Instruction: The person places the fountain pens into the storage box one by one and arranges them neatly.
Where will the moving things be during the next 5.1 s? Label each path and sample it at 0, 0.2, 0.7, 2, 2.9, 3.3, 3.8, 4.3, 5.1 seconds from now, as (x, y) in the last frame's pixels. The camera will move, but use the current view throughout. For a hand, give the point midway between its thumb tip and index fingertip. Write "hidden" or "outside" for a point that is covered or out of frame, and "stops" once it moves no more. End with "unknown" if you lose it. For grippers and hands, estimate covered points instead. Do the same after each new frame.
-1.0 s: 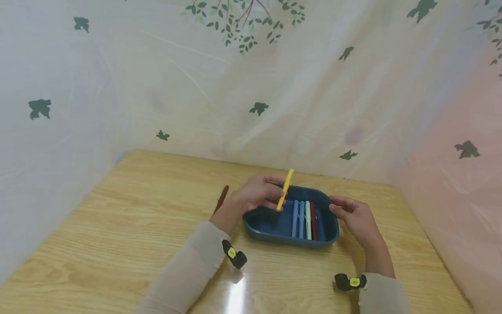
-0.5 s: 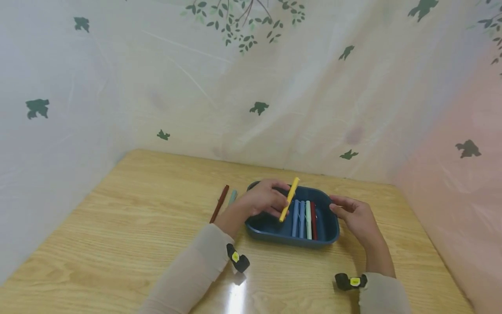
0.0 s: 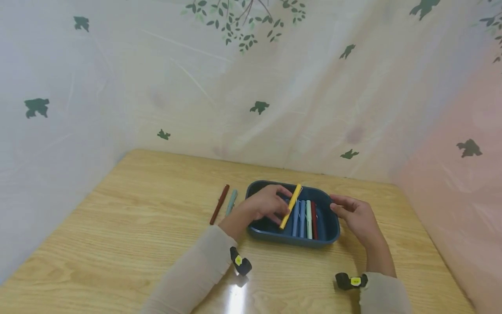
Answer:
yellow fountain pen: (290, 207) (291, 210) (289, 213) (287, 215) stops
left hand: (291, 205) (291, 208) (290, 211) (289, 214) (289, 217) (289, 217) (289, 217) (288, 215) (282, 189)

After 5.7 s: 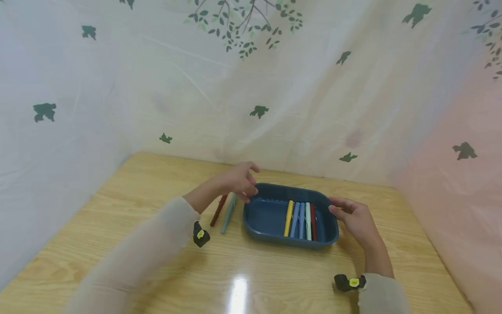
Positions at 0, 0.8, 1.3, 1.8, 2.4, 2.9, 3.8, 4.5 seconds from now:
dark red fountain pen: (220, 207) (220, 207) (220, 208) (219, 207) (216, 203) (213, 197) (217, 182) (232, 174)
left hand: (260, 182) (229, 191) (222, 203) (222, 208) (218, 203) (214, 197) (219, 181) (235, 173)

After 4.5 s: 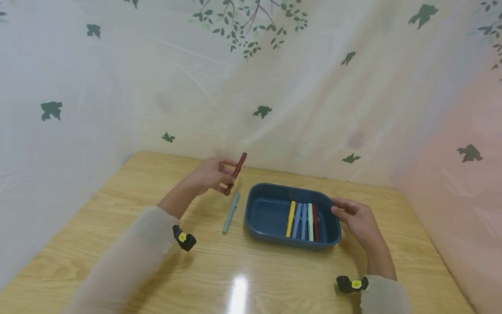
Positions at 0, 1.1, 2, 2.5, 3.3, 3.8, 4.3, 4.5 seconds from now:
dark red fountain pen: (235, 174) (265, 185) (280, 202) (282, 208) (282, 215) stops
left hand: (237, 173) (267, 185) (281, 201) (283, 208) (283, 215) stops

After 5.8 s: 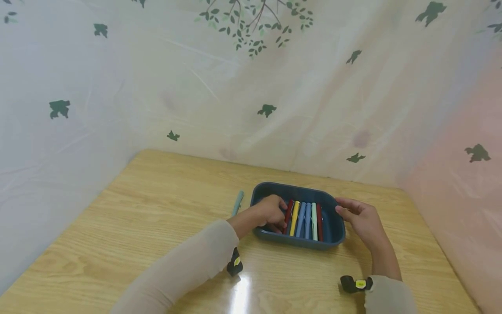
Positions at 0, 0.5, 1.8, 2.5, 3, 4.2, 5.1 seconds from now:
pale gray-blue fountain pen: (236, 208) (236, 208) (236, 208) (237, 210) (238, 210) (236, 199) (242, 177)
left hand: (287, 219) (286, 208) (243, 194) (239, 203) (239, 208) (237, 194) (244, 176)

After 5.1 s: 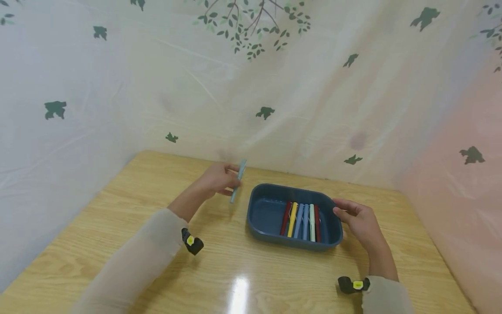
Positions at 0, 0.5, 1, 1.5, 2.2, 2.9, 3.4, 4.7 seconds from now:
pale gray-blue fountain pen: (238, 181) (252, 179) (262, 183) (271, 190) (279, 201) (283, 213) (282, 215) (280, 218)
left hand: (242, 178) (255, 177) (267, 180) (276, 188) (285, 200) (287, 210) (284, 213) (282, 216)

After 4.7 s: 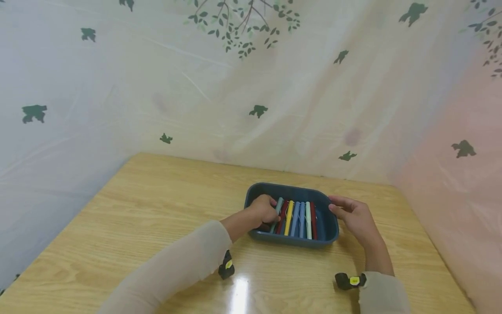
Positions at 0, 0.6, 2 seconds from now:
left hand: (277, 213) (275, 211) (277, 197)

